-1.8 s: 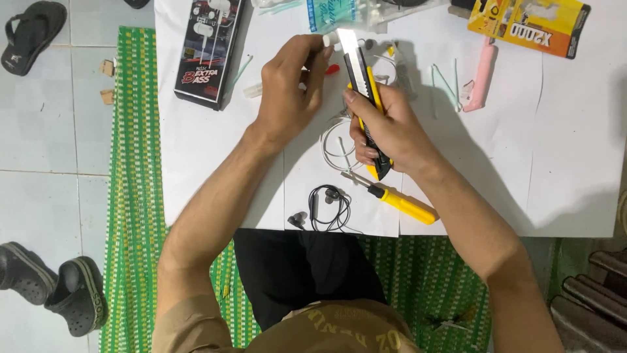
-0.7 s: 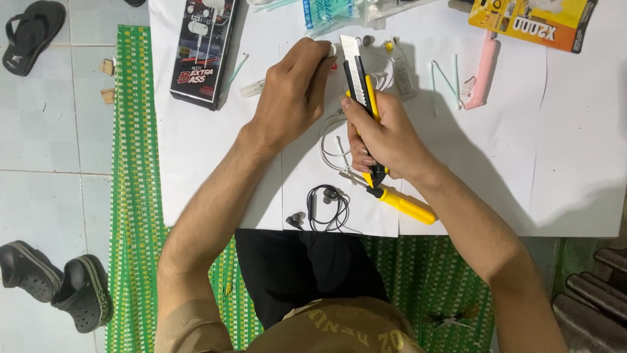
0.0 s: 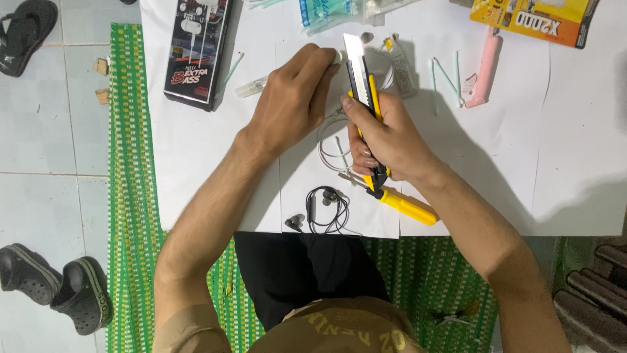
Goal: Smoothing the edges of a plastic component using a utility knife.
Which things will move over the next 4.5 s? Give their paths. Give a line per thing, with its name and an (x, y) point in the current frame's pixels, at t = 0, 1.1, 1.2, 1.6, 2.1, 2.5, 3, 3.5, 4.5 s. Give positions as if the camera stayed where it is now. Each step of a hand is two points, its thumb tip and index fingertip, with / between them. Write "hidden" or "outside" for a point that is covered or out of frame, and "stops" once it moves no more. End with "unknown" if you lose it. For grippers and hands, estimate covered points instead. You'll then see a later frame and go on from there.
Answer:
white wired earbud: (337, 57) (336, 55) (329, 46) (331, 43) (331, 46) (333, 47) (332, 47) (334, 46) (336, 54)
left hand: (330, 70)/(336, 60) (335, 67)/(336, 63) (332, 61)/(332, 57) (333, 58)/(337, 67) (335, 61)/(336, 67) (337, 62)/(336, 67) (335, 62)/(339, 68) (337, 61)/(343, 71) (331, 71)/(335, 60)

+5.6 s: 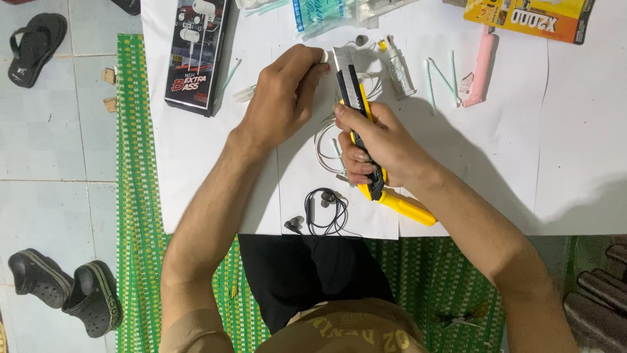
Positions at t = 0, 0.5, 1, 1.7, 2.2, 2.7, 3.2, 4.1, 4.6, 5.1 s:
yellow and black utility knife: (360, 121) (361, 117) (396, 73) (386, 79) (390, 76) (385, 88) (363, 105) (359, 108) (356, 108) (356, 112)
white wired earbud: (325, 57) (322, 52) (354, 68) (351, 79) (355, 78) (337, 56) (325, 47) (324, 53) stops
left hand: (320, 70)/(325, 63) (321, 66)/(322, 63) (347, 82)/(353, 88) (342, 88)/(341, 117) (337, 85)/(349, 114) (326, 70)/(333, 94) (322, 66)/(330, 84) (329, 71)/(325, 87) (312, 61)/(334, 80) (315, 66)/(336, 59)
right hand: (336, 110)/(347, 130) (340, 104)/(350, 127) (371, 68)/(371, 74) (364, 80)/(358, 83) (368, 79)/(360, 83) (360, 95)/(369, 109) (342, 107)/(353, 121) (338, 114)/(350, 126) (337, 115)/(346, 127) (337, 119)/(345, 128)

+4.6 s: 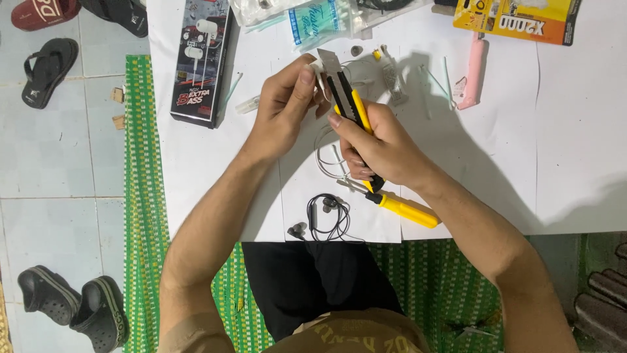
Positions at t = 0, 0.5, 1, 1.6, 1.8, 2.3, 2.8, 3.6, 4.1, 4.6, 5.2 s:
yellow and black utility knife: (351, 116) (351, 119) (351, 121) (350, 123) (350, 123) (351, 122) (352, 124) (348, 131) (350, 130) stops
white wired earbud: (316, 67) (316, 68) (313, 70) (310, 71) (310, 71) (311, 68) (313, 71) (310, 77) (314, 80) (316, 72) (315, 74)
left hand: (308, 73)/(330, 90) (311, 78)/(331, 71) (307, 78)/(329, 63) (304, 79)/(325, 64) (305, 80)/(326, 64) (304, 77)/(325, 64) (306, 77)/(328, 64) (317, 89)/(328, 91) (321, 84)/(331, 98) (319, 73)/(335, 104) (314, 80)/(332, 87)
right hand: (334, 122)/(342, 134) (334, 126)/(341, 135) (332, 129)/(345, 142) (332, 131)/(344, 143) (332, 131)/(340, 141) (332, 132)/(343, 142) (333, 131)/(345, 142) (328, 135)/(338, 144) (329, 130)/(339, 155) (331, 122)/(340, 152) (332, 130)/(344, 146)

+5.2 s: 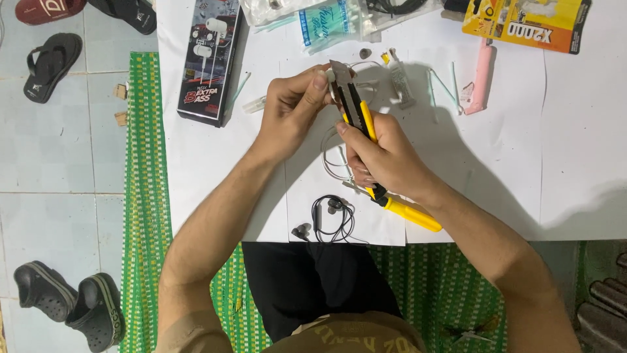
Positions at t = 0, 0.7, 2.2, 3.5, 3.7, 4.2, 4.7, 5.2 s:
left hand: (324, 82)/(342, 89) (331, 84)/(337, 116) (325, 81)/(340, 68) (321, 84)/(340, 65) (317, 86)/(336, 68) (319, 92)/(337, 75) (322, 95)/(339, 84) (321, 84)/(340, 83)
right hand: (340, 132)/(352, 148) (338, 132)/(358, 172) (338, 132)/(352, 154) (338, 134)/(355, 157) (336, 136)/(352, 156) (335, 137)/(350, 166) (337, 135)/(355, 168) (338, 136)/(356, 159)

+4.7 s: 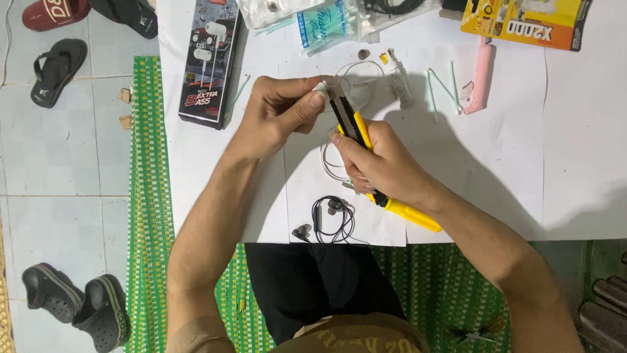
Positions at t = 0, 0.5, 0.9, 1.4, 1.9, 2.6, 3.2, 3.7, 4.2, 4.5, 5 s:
left hand: (319, 96)/(336, 85) (317, 85)/(337, 84) (315, 92)/(334, 82) (314, 87)/(334, 85) (316, 81)/(336, 69) (322, 97)/(338, 79) (324, 94)/(342, 88) (319, 91)/(346, 82) (315, 98)/(334, 80) (314, 105)/(332, 90) (318, 107)/(336, 90)
right hand: (334, 136)/(352, 169) (335, 137)/(353, 160) (333, 145)/(356, 172) (336, 138)/(357, 166) (336, 135)/(350, 154) (334, 143)/(350, 162) (335, 142)/(351, 161) (334, 141)/(347, 157) (332, 145)/(350, 177) stops

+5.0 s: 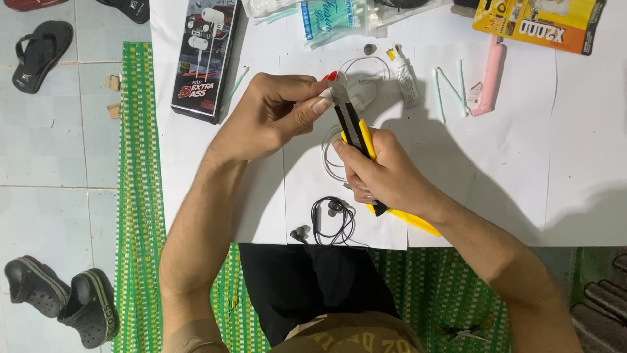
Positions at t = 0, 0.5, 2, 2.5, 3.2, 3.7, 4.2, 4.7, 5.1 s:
white wired earbud: (327, 94) (333, 85) (329, 98) (328, 95) (332, 96) (329, 101) (330, 99) (327, 99) (319, 109)
left hand: (323, 105)/(343, 87) (328, 88)/(354, 76) (330, 110)/(329, 134) (328, 107)/(343, 102) (328, 101)/(347, 84) (319, 105)/(342, 90) (322, 103)/(341, 91) (324, 108)/(340, 90) (317, 119)/(331, 106)
right hand: (336, 145)/(353, 175) (337, 135)/(355, 172) (339, 147)/(354, 176) (338, 145)/(358, 178) (342, 145)/(351, 164) (339, 151)/(359, 186) (338, 148)/(362, 188) (341, 149)/(355, 177) (340, 157)/(352, 178)

